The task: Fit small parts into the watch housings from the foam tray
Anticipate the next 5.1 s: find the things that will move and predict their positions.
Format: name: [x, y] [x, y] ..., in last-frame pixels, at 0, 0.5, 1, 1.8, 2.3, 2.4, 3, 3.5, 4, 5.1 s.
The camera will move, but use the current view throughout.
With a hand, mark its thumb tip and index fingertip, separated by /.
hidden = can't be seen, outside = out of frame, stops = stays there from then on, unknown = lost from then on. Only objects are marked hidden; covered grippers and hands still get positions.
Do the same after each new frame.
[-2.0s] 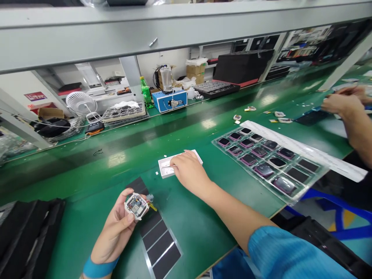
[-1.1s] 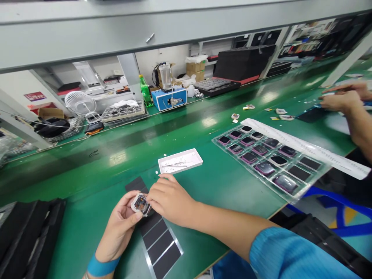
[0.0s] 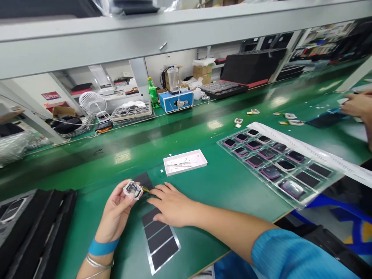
white watch housing with battery: [133, 190] [138, 196] [150, 205] [140, 200] [143, 203] [143, 202] [143, 202] [143, 203] [145, 204] [147, 205]
left hand: [133, 192]/[131, 181] [137, 196]/[138, 184] [150, 204]/[153, 191] [142, 194]/[143, 189] [145, 195]/[146, 190] [145, 195]/[146, 190] [145, 195]/[146, 189] [147, 195]/[147, 188] [150, 196]/[152, 189] [151, 198]/[153, 191]
right hand: [153, 219]/[148, 202] [151, 202]/[150, 195] [152, 194]/[146, 189] [156, 198]/[151, 197] [157, 201]/[156, 202] [157, 201]/[156, 202] [156, 199]/[157, 201] [151, 197]/[151, 198] [150, 204]/[151, 198] [151, 191]/[151, 188]

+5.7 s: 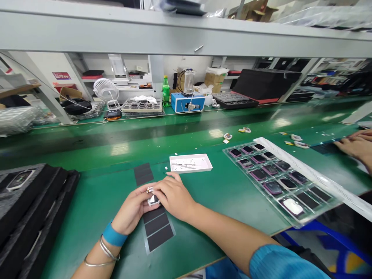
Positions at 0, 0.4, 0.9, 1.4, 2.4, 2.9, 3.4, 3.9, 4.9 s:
white watch housing with battery: [153, 197] [152, 190] [153, 190] outside outside outside stops
white watch housing with battery: [227, 136] [227, 136] [227, 136] [227, 136] [227, 136] [211, 136] [145, 187] [142, 190] [146, 189]
left hand: [155, 193]/[158, 184] [154, 189]/[155, 177] [157, 192]/[154, 173] [4, 191]/outside [155, 189]/[151, 174] [156, 184]/[152, 171] [151, 187]/[152, 169] [153, 196]/[153, 175] [152, 195]/[151, 176]
right hand: [155, 189]/[156, 193] [156, 192]/[152, 193] [156, 196]/[150, 180] [157, 188]/[154, 178] [193, 143]/[192, 138] [208, 137]/[210, 134] [153, 193]/[150, 179] [156, 189]/[155, 190] [155, 191]/[153, 191]

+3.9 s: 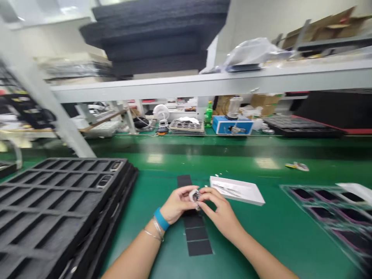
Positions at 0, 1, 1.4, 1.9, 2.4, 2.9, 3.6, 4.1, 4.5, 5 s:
white watch housing with battery: [194, 196] [200, 196] [202, 196] [202, 196] [203, 197] [207, 199] [211, 202] [203, 192] [211, 204] [208, 207]
left hand: [198, 207]/[197, 188] [196, 205]/[195, 188] [196, 205]/[194, 188] [194, 202]/[193, 184] [197, 206]/[195, 191] [198, 205]/[196, 190] [200, 208]/[201, 195] [190, 197]/[190, 185] [198, 208]/[201, 197] [203, 210]/[203, 202]
right hand: [199, 202]/[198, 203] [197, 204]/[197, 203] [198, 204]/[199, 204] [221, 187]/[217, 187] [203, 200]/[202, 202] [204, 199]/[203, 201] [199, 204]/[201, 196] [205, 203]/[203, 192] [205, 200]/[200, 193] [203, 201]/[197, 193]

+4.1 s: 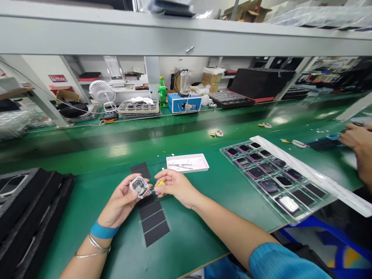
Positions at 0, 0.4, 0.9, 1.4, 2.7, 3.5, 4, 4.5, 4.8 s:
white watch housing with battery: [139, 187] [153, 196] [153, 198] [140, 189] [138, 193] [144, 198] [144, 198] [147, 197] [148, 198]
left hand: [139, 190]/[140, 176] [151, 197]/[155, 183] [158, 196]/[159, 187] [146, 186]/[147, 180] [143, 188]/[143, 182] [153, 192]/[153, 189] [153, 191]/[153, 188] [153, 192]/[155, 186] [155, 194]/[156, 185]
right hand: [155, 191]/[155, 179] [157, 187]/[151, 181] [157, 188]/[149, 182] [156, 183]/[152, 179] [152, 197]/[153, 198] [150, 197]/[154, 193] [151, 197]/[152, 198] [153, 186]/[153, 185] [152, 186]/[152, 186]

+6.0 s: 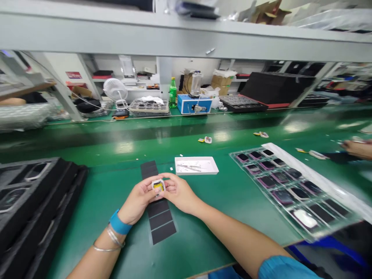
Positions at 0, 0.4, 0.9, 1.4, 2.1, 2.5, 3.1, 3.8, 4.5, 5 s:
white watch housing with battery: [158, 188] [82, 177] outside outside hidden hidden hidden hidden hidden hidden
white watch housing with battery: [208, 140] [208, 140] [208, 140] [208, 140] [200, 138] [193, 136] [166, 186] [168, 187] [163, 184] [167, 186]
left hand: [162, 187]/[163, 176] [92, 178]/[88, 163] outside [152, 183]/[145, 168] [154, 185]/[151, 171] [155, 180]/[151, 167] [159, 188]/[159, 172] [159, 192]/[157, 172] [153, 184]/[153, 174] [158, 189]/[155, 175]
right hand: [160, 194]/[159, 177] [162, 183]/[163, 172] [163, 185]/[161, 178] [165, 184]/[162, 179] [196, 139]/[201, 138] [188, 136]/[191, 134] [165, 185]/[165, 182] [162, 191]/[162, 190] [188, 166]/[185, 166] [167, 183]/[165, 184]

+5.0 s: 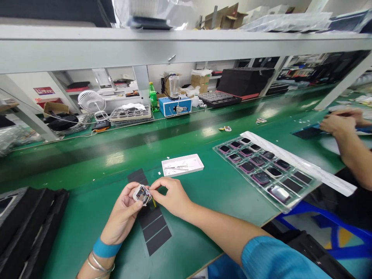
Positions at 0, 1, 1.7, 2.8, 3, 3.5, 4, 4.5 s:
white watch housing with battery: [142, 195] [132, 193] [149, 204] [131, 204] stops
left hand: [143, 198]/[139, 185] [131, 194]/[130, 182] [149, 205]/[151, 190] [139, 196]/[139, 194] stops
right hand: [152, 190]/[150, 192] [145, 208]/[146, 196] [152, 192]/[146, 186] [148, 204]/[148, 205] [147, 203]/[148, 204] [147, 201]/[147, 203] [147, 203]/[149, 202] [147, 205]/[148, 205]

